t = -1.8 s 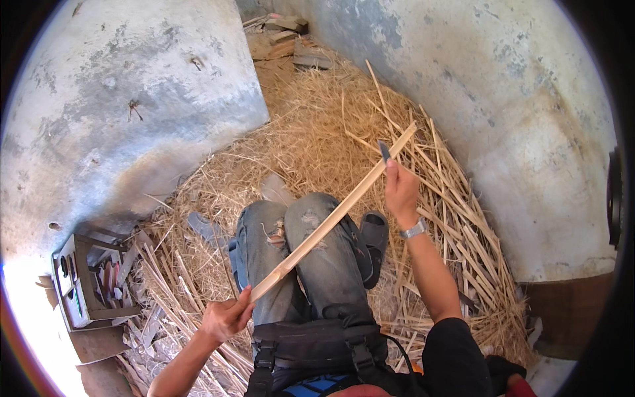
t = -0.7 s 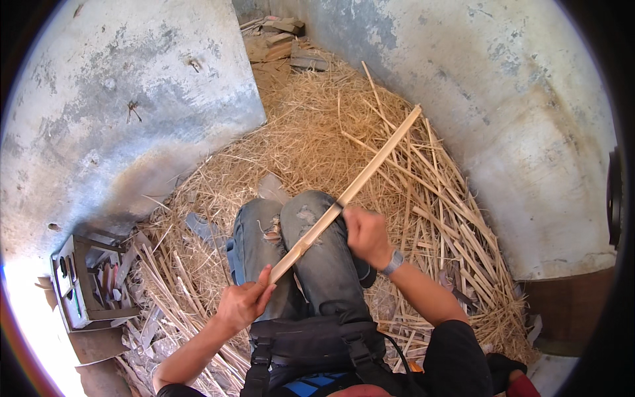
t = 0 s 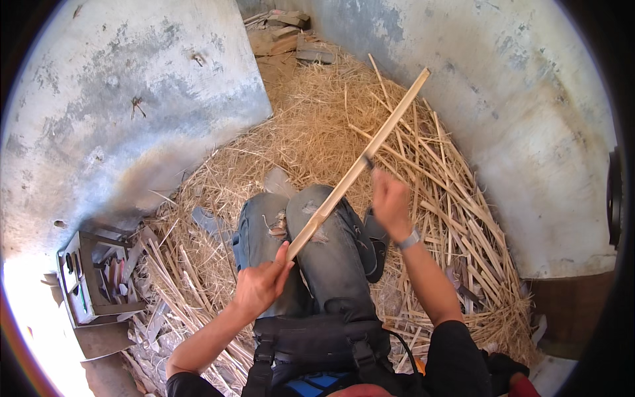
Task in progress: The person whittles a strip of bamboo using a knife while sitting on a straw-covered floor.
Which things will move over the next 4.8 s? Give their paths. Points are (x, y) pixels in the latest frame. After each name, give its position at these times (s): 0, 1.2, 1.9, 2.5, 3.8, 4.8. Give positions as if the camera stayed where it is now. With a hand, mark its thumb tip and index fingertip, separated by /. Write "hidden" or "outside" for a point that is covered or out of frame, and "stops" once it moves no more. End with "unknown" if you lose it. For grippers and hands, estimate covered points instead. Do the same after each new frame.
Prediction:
knife with pink handle: (374, 170) (371, 165) (336, 199) (369, 193) (350, 198) (351, 203)
left hand: (289, 268)/(286, 244) (296, 262)/(292, 238) (303, 257)/(299, 233) (299, 259)/(297, 235) (301, 260)/(298, 236) (309, 253)/(304, 227)
right hand: (377, 174)/(374, 182) (364, 176)/(367, 193) (343, 195)/(342, 201) (371, 193)/(364, 197) (347, 198)/(353, 206) (335, 206)/(342, 212)

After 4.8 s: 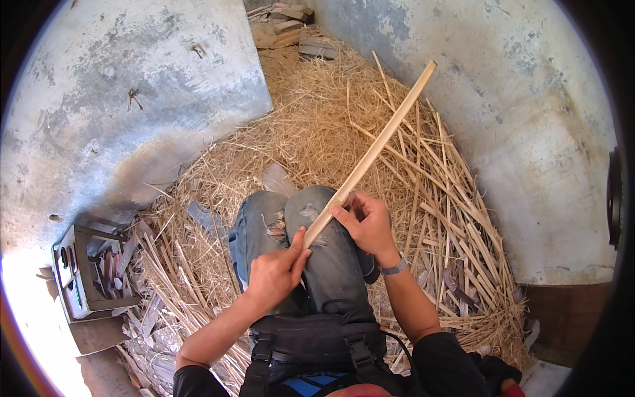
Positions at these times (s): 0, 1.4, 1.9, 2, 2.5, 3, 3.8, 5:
long pale bamboo strip: (350, 184) (335, 191) (335, 193) (333, 192) (339, 191) (342, 186) stops
knife with pink handle: (352, 205) (352, 189) (348, 193) (347, 191) (376, 189) (345, 216) (351, 214) (339, 236)
right hand: (336, 207)/(343, 214) (354, 180)/(347, 170) (347, 191)/(337, 182) (345, 189)/(335, 181) (360, 194)/(352, 183) (334, 215)/(341, 217) (332, 213)/(340, 218) (330, 233)/(338, 228)

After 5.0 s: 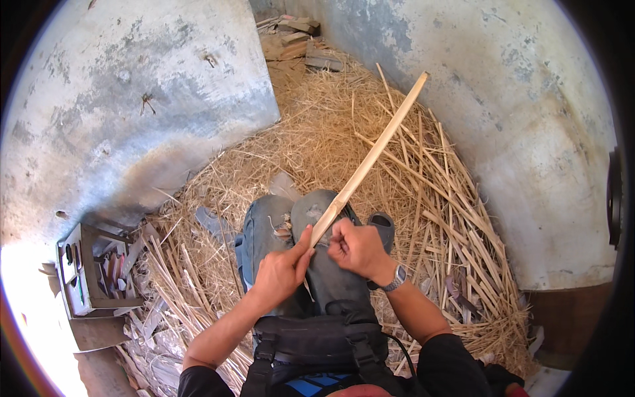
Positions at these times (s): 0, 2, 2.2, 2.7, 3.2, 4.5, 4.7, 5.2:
long pale bamboo strip: (349, 189) (344, 199) (353, 192) (322, 195) (332, 210) (330, 200) (337, 168) (306, 130)
knife with pink handle: (342, 238) (367, 209) (370, 213) (364, 212) (414, 136) (341, 201) (359, 160) (340, 112)
left hand: (312, 254)/(310, 227) (271, 280)/(235, 250) (319, 249)/(311, 209) (286, 259)/(285, 237) (266, 286)/(269, 261) (313, 240)/(312, 218) (315, 216)/(313, 183) (314, 168)/(311, 162)
right hand: (334, 235)/(341, 230) (345, 198)/(347, 204) (354, 192)/(356, 202) (370, 212)/(352, 216) (416, 139)/(416, 156) (349, 203)/(354, 219) (359, 167)/(369, 189) (318, 125)/(325, 126)

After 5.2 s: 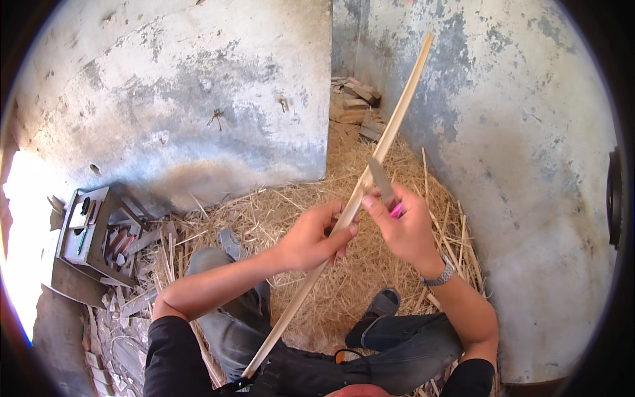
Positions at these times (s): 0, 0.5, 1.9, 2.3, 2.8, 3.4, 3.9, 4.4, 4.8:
long pale bamboo strip: (356, 198) (327, 190) (329, 192) (328, 197) (329, 190) (331, 203) (308, 185) (332, 203) (327, 202)
knife with pink handle: (387, 193) (346, 201) (346, 176) (334, 191) (340, 183) (343, 196) (365, 177) (379, 169) (360, 177)
left hand: (355, 230)/(352, 225) (324, 214)/(330, 215) (316, 208)/(328, 190) (319, 218)/(326, 193) (320, 218)/(324, 190) (323, 224)/(322, 199) (298, 198)/(305, 182) (313, 222)/(329, 208) (313, 211)/(331, 200)
right hand: (368, 198)/(372, 200) (342, 208)/(350, 211) (347, 183)/(346, 194) (337, 191)/(336, 205) (340, 184)/(343, 211) (334, 206)/(344, 213) (345, 197)/(348, 190) (360, 171)/(351, 178) (359, 174)/(348, 185)

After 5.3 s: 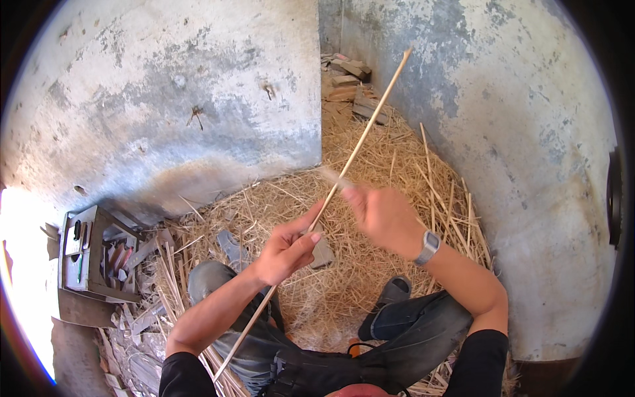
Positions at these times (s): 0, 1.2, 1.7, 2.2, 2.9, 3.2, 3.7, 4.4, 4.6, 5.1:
long pale bamboo strip: (322, 209) (327, 230) (308, 228) (327, 257) (319, 247) (316, 249) (309, 244) (316, 253) (316, 253) (333, 254)
knife with pink handle: (344, 185) (353, 188) (318, 229) (425, 144) (411, 148) (367, 185) (323, 235) (400, 148) (403, 148) (434, 159)
left hand: (318, 237)/(324, 208) (331, 246)/(334, 217) (314, 238)/(318, 203) (325, 274)/(328, 239) (313, 268)/(317, 234) (315, 254)/(322, 265) (307, 233)/(319, 216) (310, 254)/(322, 235) (313, 254)/(324, 234) (328, 262)/(336, 237)
right hand: (349, 192)/(359, 201) (352, 197)/(354, 207) (318, 232)/(335, 235) (419, 143)/(416, 166) (411, 154)/(413, 180) (372, 187)/(380, 206) (322, 240)/(341, 244) (387, 161)/(400, 194) (407, 152)/(415, 182) (415, 150)/(412, 160)

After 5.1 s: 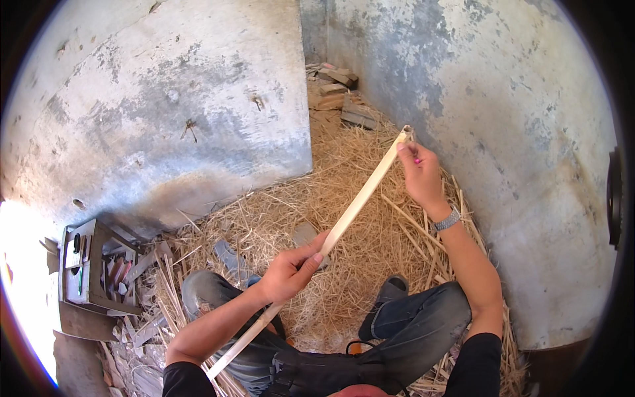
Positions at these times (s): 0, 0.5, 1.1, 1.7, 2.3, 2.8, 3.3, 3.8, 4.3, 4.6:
long pale bamboo strip: (323, 251) (322, 251) (320, 251) (307, 245) (310, 250) (308, 244) (312, 243) (305, 242) (293, 225) (312, 231)
knife with pink handle: (415, 155) (434, 146) (405, 141) (333, 207) (390, 149) (342, 196) (386, 151) (377, 151) (342, 185) (380, 140)
left hand: (319, 259)/(326, 235) (318, 258)/(322, 235) (319, 261)/(323, 237) (310, 250)/(307, 228) (307, 254)/(319, 237) (304, 245)/(318, 229) (303, 243)/(324, 235) (297, 240)/(319, 235) (286, 227)/(305, 211) (298, 239)/(317, 219)
right hand: (396, 148)/(394, 158) (412, 144)/(412, 146) (407, 146)/(404, 158) (339, 206)/(341, 214) (395, 151)/(397, 172) (355, 193)/(355, 209) (387, 157)/(388, 180) (377, 159)/(384, 186) (342, 196)/(344, 208) (382, 148)/(382, 174)

